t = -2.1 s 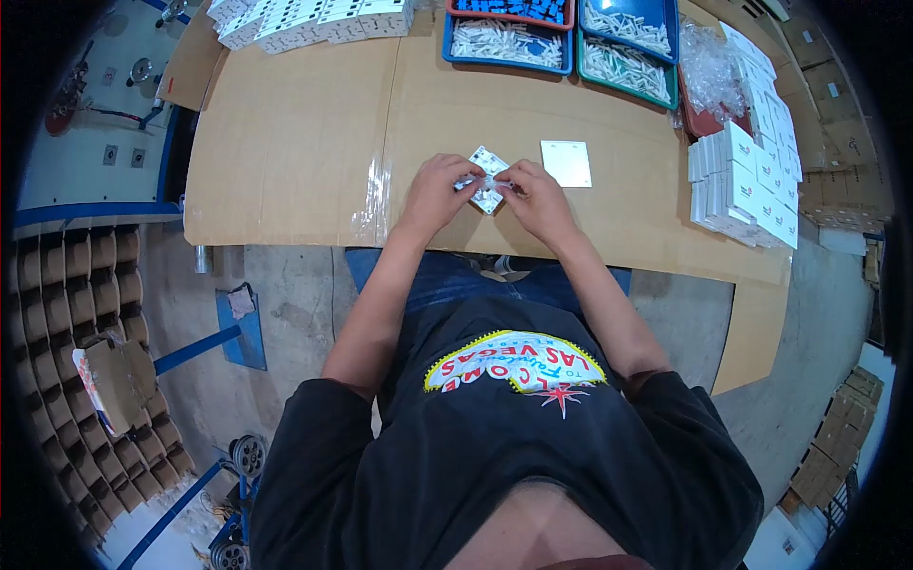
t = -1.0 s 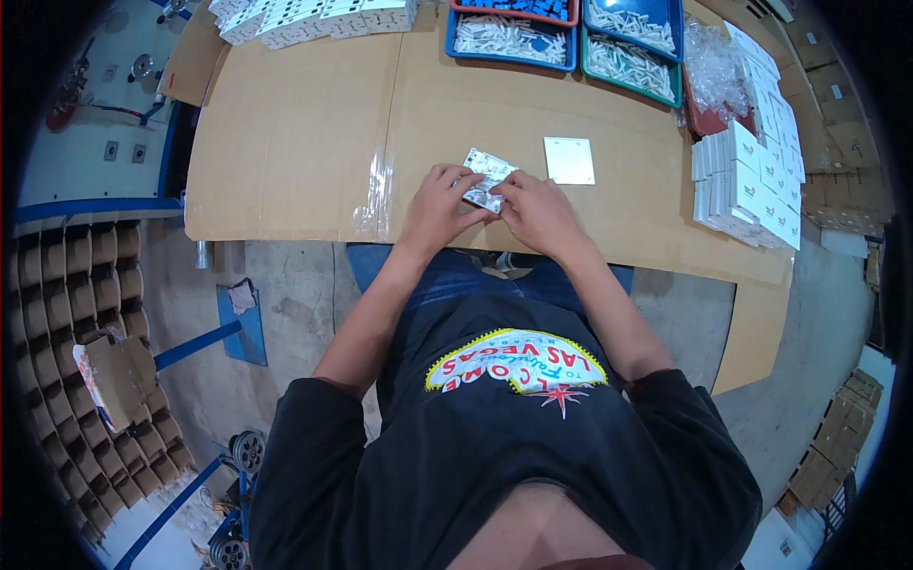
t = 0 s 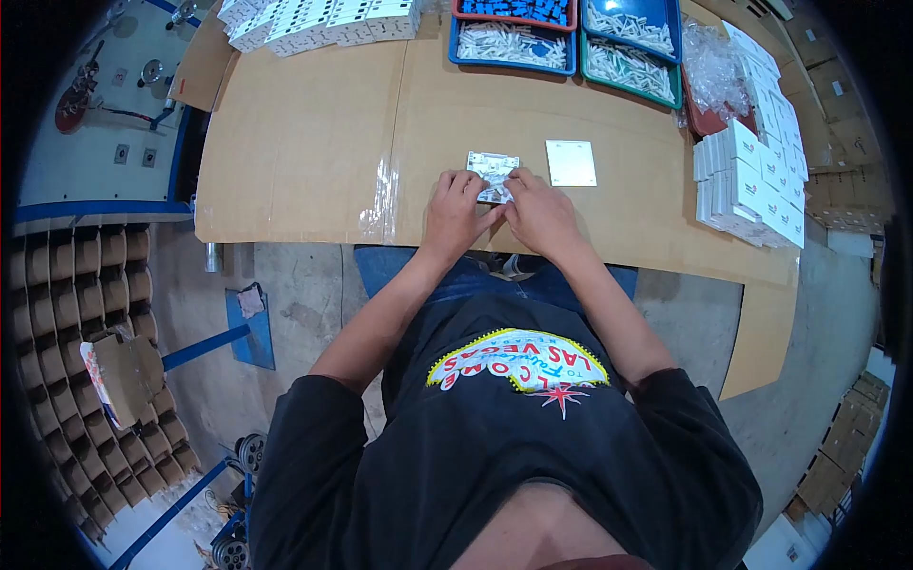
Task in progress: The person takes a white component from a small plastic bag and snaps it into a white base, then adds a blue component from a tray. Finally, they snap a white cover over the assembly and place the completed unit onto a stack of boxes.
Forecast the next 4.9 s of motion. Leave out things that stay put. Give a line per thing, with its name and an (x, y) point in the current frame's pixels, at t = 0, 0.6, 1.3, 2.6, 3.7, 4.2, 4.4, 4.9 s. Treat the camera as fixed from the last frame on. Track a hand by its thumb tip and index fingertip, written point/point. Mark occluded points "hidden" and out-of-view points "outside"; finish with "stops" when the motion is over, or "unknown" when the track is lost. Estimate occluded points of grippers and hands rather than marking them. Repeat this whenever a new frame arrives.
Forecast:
white square plastic base: (492, 178) (493, 178) (513, 159) stops
small clear bag of white parts: (492, 184) (493, 180) (513, 160) (514, 157) (514, 157) (514, 157) (514, 157) hidden
small blue connector: hidden hidden hidden hidden (590, 15) (517, 119) (509, 133) (495, 135)
left hand: (495, 208)/(486, 186) (501, 208)/(470, 157) (518, 184)/(487, 132) (520, 171)/(483, 126) (521, 181)/(486, 129) stops
right hand: (509, 206)/(513, 189) (532, 187)/(526, 172) (543, 172)/(541, 162) outside (625, 23)/outside (519, 130)/(524, 113) (511, 144)/(514, 128) (499, 144)/(496, 127)

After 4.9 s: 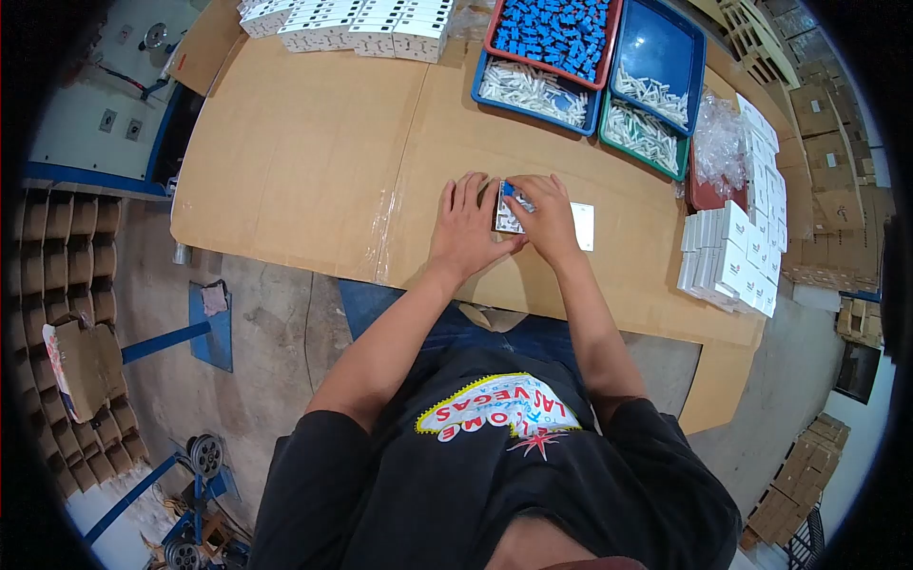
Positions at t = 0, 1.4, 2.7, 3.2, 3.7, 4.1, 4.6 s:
white square plastic base: (518, 208) (519, 208) (503, 238) (500, 238) (500, 240) (501, 243) hidden
white square cover with logo: (575, 227) (571, 223) (597, 243) (593, 245) (586, 239) (596, 229) (599, 230)
small clear bag of white parts: hidden (521, 212) (502, 243) (498, 242) (499, 244) (501, 246) hidden
small blue connector: (508, 190) (504, 192) (527, 227) (524, 226) (523, 227) (526, 233) hidden
left hand: (523, 238)/(495, 180) (524, 238)/(495, 184) (474, 213)/(524, 209) (470, 214)/(520, 210) (470, 216)/(518, 214) (478, 218)/(523, 218) unknown
right hand: (510, 200)/(511, 182) (583, 236)/(592, 234) (633, 244)/(605, 204) (628, 240)/(602, 206) (623, 233)/(606, 205) (638, 233)/(608, 214) (641, 235)/(606, 215)

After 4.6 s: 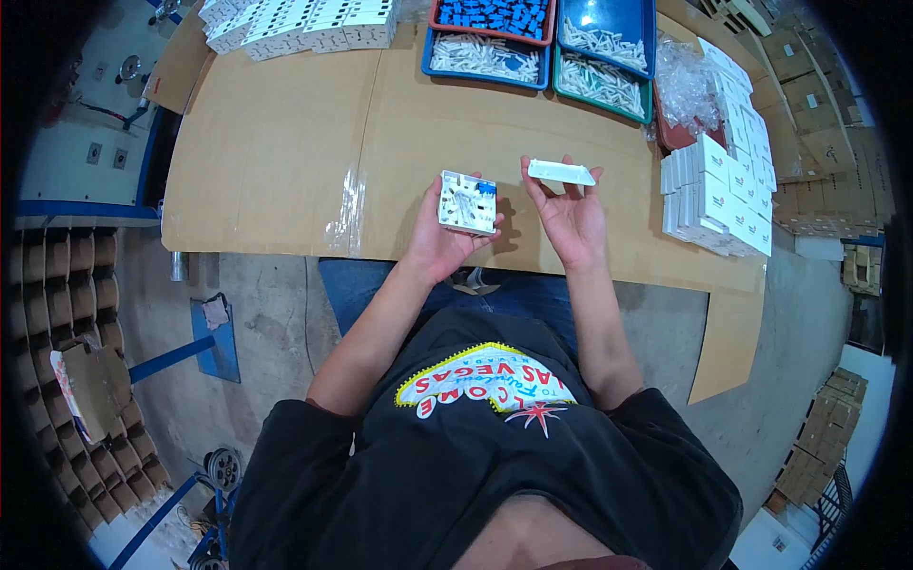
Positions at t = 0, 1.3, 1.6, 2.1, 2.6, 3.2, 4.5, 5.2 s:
white square plastic base: hidden (476, 209) (476, 209) (479, 211) (475, 211) (475, 212) (500, 206) (497, 209)
white square cover with logo: (561, 172) (494, 213) (488, 213) (491, 213) (487, 214) (485, 215) (499, 218) (497, 218)
right hand: (603, 170)/(565, 155) (480, 239)/(485, 187) (473, 245)/(476, 193) (473, 245)/(473, 194) (471, 245)/(468, 193) (472, 247)/(468, 194) (510, 233)/(512, 201) (496, 231)/(498, 193)

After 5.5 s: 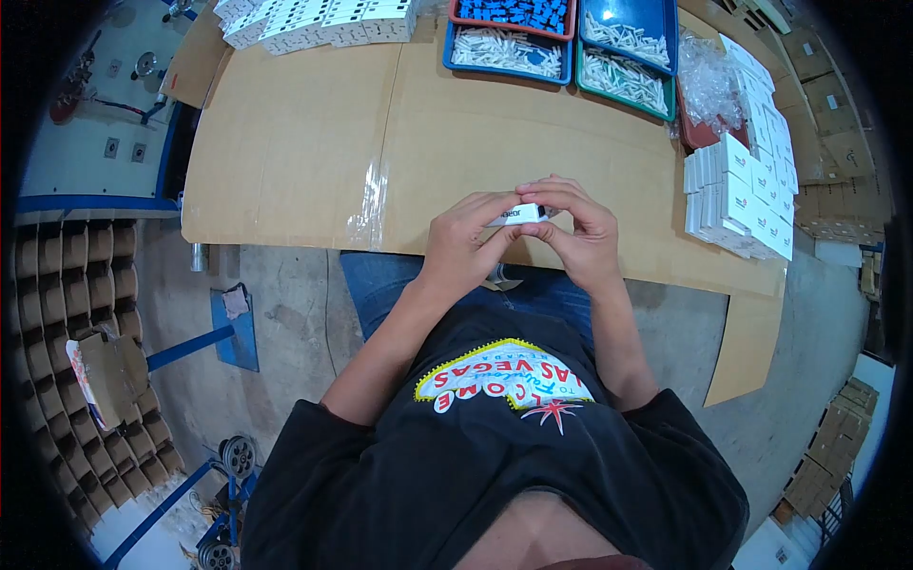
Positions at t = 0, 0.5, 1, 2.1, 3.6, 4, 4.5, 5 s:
white square plastic base: (519, 211) (519, 213) (525, 195) (504, 202) (558, 167) (557, 158) (499, 94) outside
white square cover with logo: (519, 218) (519, 220) (522, 211) (504, 207) (549, 172) (551, 162) (495, 101) outside
left hand: (518, 227)/(518, 199) (516, 230)/(516, 200) (505, 202)/(502, 177) (480, 183)/(495, 181) (491, 206)/(495, 186) (459, 205)/(455, 202) (385, 143)/(373, 138) (396, 140)/(366, 122)
right hand: (524, 228)/(525, 200) (526, 229)/(524, 204) (535, 227)/(540, 180) (531, 193)/(529, 195) (551, 186)/(562, 158) (550, 177)/(561, 149) (501, 115)/(507, 94) outside

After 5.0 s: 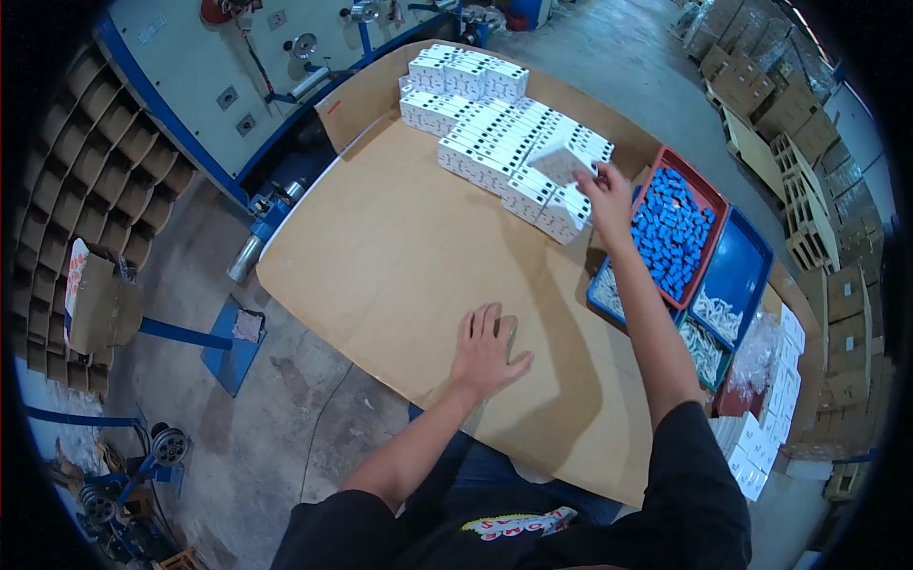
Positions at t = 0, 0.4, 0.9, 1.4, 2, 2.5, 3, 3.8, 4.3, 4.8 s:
white square plastic base: (562, 164) (517, 91) (500, 86) (499, 84) (498, 86) (498, 86) (498, 86) hidden hidden hidden
white square cover with logo: (561, 167) (514, 94) (498, 89) (496, 87) (497, 90) (497, 90) (497, 90) hidden hidden hidden
left hand: (529, 355)/(510, 320) (530, 350)/(510, 315) (530, 348)/(512, 314) (530, 348)/(512, 314) (529, 351)/(513, 316) (526, 356)/(513, 324) (520, 353)/(512, 326) (515, 344)/(515, 334) (509, 337)/(508, 330) (518, 346)/(515, 339)
right hand: (575, 175)/(585, 167) (523, 94)/(534, 87) (507, 89)/(516, 81) (507, 87)/(518, 78) (566, 208)/(559, 221) (583, 409)/(585, 413) (588, 409)/(585, 425) (583, 418)/(580, 426) (760, 450)/(769, 446) (751, 451)/(762, 457)

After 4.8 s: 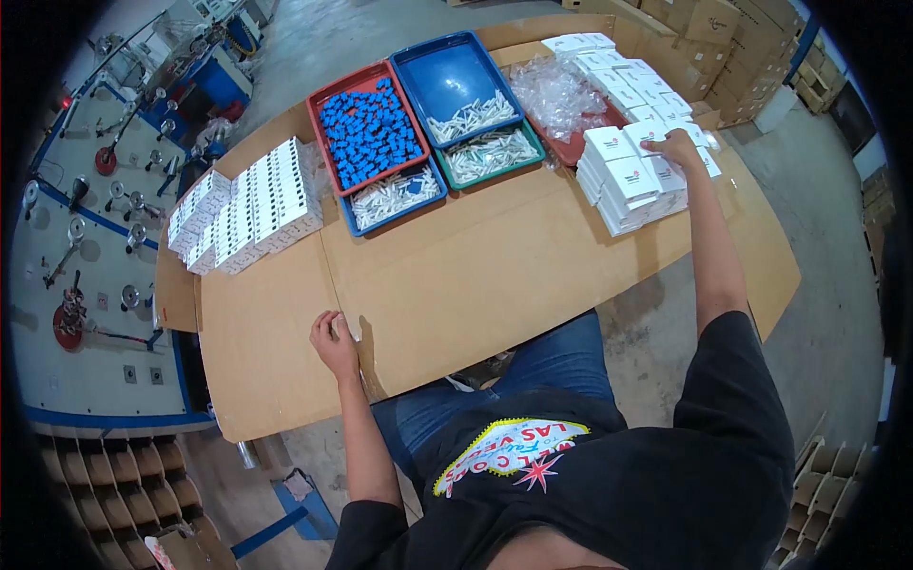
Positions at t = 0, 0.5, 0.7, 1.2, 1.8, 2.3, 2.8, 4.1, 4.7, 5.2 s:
white square plastic box with logo: (649, 137) (658, 109) (601, 147) (446, 309) (439, 315) (444, 315) (443, 317) (438, 319) (431, 316) (429, 319)
left hand: (341, 316)/(338, 314) (340, 317)/(337, 315) (344, 309)/(343, 303) (415, 293)/(450, 279) (417, 301)/(449, 291) (426, 303)/(453, 295) (427, 307)/(450, 298) (427, 308)/(425, 288) (427, 319)/(416, 294) (426, 323)/(416, 299)
right hand: (644, 149)/(669, 141) (662, 121)/(673, 114) (611, 155)/(613, 134) (456, 314)/(441, 280) (440, 344)/(427, 292) (447, 343)/(436, 292) (453, 333)/(437, 296) (439, 329)/(436, 287) (442, 332)/(428, 299) (443, 332)/(429, 302)

